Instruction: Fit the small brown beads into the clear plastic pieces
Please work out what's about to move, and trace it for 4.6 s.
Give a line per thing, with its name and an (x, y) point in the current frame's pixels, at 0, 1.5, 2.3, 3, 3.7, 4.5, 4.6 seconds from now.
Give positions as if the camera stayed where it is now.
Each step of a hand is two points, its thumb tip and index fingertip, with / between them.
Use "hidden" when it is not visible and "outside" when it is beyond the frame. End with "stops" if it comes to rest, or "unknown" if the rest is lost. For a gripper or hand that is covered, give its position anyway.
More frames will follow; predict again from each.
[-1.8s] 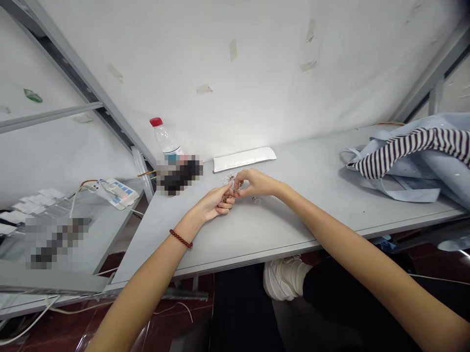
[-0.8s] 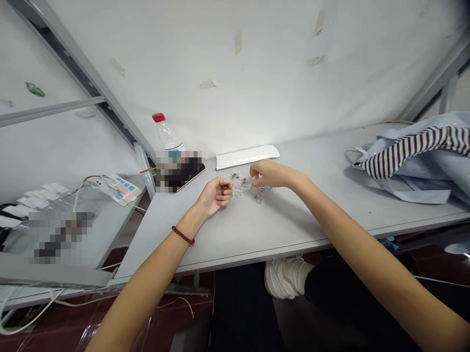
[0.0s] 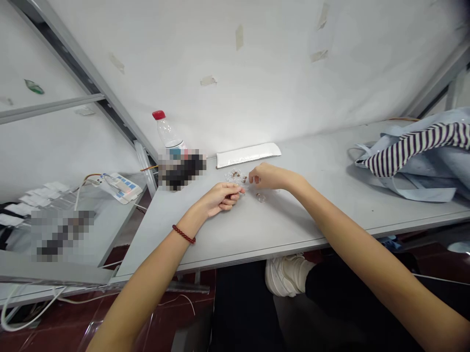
bunch of small brown beads: (228, 198) (224, 189) (228, 196) (226, 191) (223, 186) (228, 198) (228, 198)
clear plastic piece: hidden hidden hidden (259, 198) (259, 198) (243, 193) (241, 190)
left hand: (242, 190)/(243, 193) (232, 182)/(235, 186) (242, 189)/(245, 190) (241, 178)/(239, 189) (230, 179)/(232, 183) (242, 190)/(238, 196) (243, 185)/(236, 197)
right hand: (260, 186)/(251, 187) (253, 179)/(246, 181) (258, 180)/(250, 180) (244, 184)/(238, 185) (254, 178)/(250, 178) (253, 196)/(249, 196) (251, 195)/(248, 195)

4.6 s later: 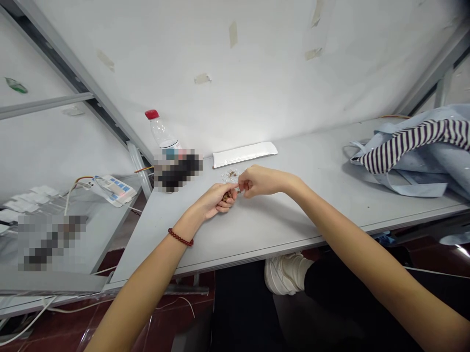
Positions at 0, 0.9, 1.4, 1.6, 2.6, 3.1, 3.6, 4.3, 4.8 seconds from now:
bunch of small brown beads: (225, 198) (216, 182) (222, 192) (223, 192) (224, 193) (222, 192) (205, 183) (212, 192) (217, 199)
clear plastic piece: (238, 190) (247, 179) (267, 175) hidden hidden hidden hidden hidden hidden
clear plastic piece: hidden hidden hidden hidden (231, 183) (231, 181) (243, 176) hidden hidden
left hand: (240, 185)/(233, 197) (220, 173)/(222, 180) (235, 180)/(237, 185) (236, 183)/(237, 185) (234, 174)/(233, 191) (235, 177)/(232, 189) (208, 175)/(209, 179) (223, 194)/(222, 199) (223, 197)/(225, 192)
right hand: (249, 194)/(246, 194) (250, 179)/(250, 185) (272, 177)/(273, 177) (274, 183)/(275, 182) (236, 182)/(235, 183) (236, 180)/(233, 184) (248, 176)/(245, 181) stops

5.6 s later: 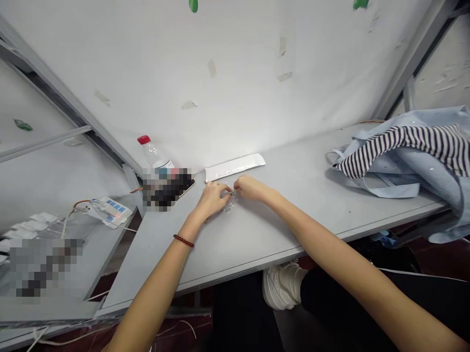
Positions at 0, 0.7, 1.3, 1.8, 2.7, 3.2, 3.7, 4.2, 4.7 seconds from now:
clear plastic piece: hidden (227, 182) (216, 189) (218, 191) hidden hidden hidden hidden hidden
left hand: (228, 195)/(231, 192) (224, 186)/(228, 179) (219, 185)/(216, 187) (214, 189)/(210, 194) (202, 198)/(196, 207) (210, 192)/(218, 188) (216, 194)/(221, 195) (215, 190)/(215, 190) (223, 190)/(222, 189)
right hand: (240, 192)/(238, 196) (236, 186)/(232, 191) (220, 188)/(220, 196) (222, 192)/(222, 191) (188, 246)/(175, 256) unknown

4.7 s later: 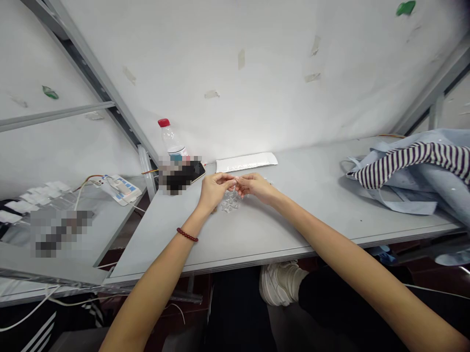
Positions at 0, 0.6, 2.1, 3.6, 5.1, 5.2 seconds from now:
left hand: (237, 182)/(236, 181) (220, 201)/(219, 200) (229, 185)/(230, 182) (239, 177)/(237, 178) stops
right hand: (233, 178)/(235, 189) (238, 190)/(236, 192) (245, 179)/(241, 184) (241, 175)/(238, 181) (240, 171)/(243, 184) (241, 173)/(244, 184)

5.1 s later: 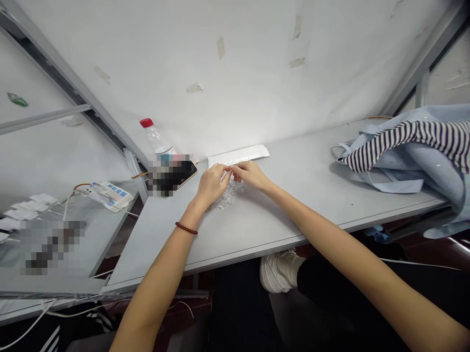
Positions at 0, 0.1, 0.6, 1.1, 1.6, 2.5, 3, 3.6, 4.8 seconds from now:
clear plastic piece: (230, 170) (230, 170) (232, 170) (234, 180) hidden hidden hidden hidden hidden
left hand: (231, 173)/(232, 175) (231, 173)/(232, 173) (231, 169)/(227, 176) (221, 178)/(215, 182) (230, 174)/(220, 182) (216, 168)/(214, 172) (225, 178)/(225, 183) (226, 176)/(226, 183) (227, 169)/(224, 181)
right hand: (231, 167)/(235, 179) (232, 168)/(236, 179) (234, 167)/(241, 176) (235, 180)/(238, 186) (232, 170)/(232, 175) (232, 178)/(228, 177) (239, 178)/(230, 179) (235, 175)/(229, 172) (230, 172)/(227, 179)

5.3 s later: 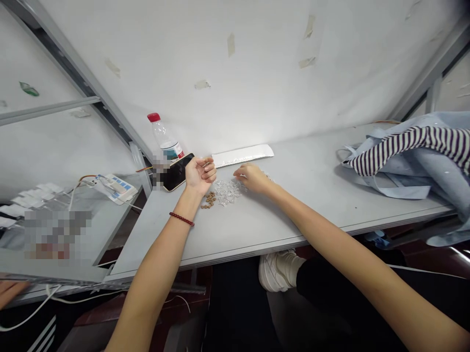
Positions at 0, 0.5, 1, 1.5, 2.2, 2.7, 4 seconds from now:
clear plastic piece: hidden hidden (246, 170) (231, 175) (230, 173) (236, 175) hidden
left hand: (207, 157)/(208, 161) (219, 165)/(220, 170) (222, 168)/(224, 173) (232, 170)/(230, 178) (233, 166)/(232, 178) (218, 163)/(216, 168) (228, 166)/(228, 174)
right hand: (239, 177)/(234, 179) (260, 165)/(252, 165) (249, 171)/(243, 170) (231, 175)/(232, 172) (231, 170)/(231, 172) (235, 172)/(235, 176) (232, 172)/(232, 172)

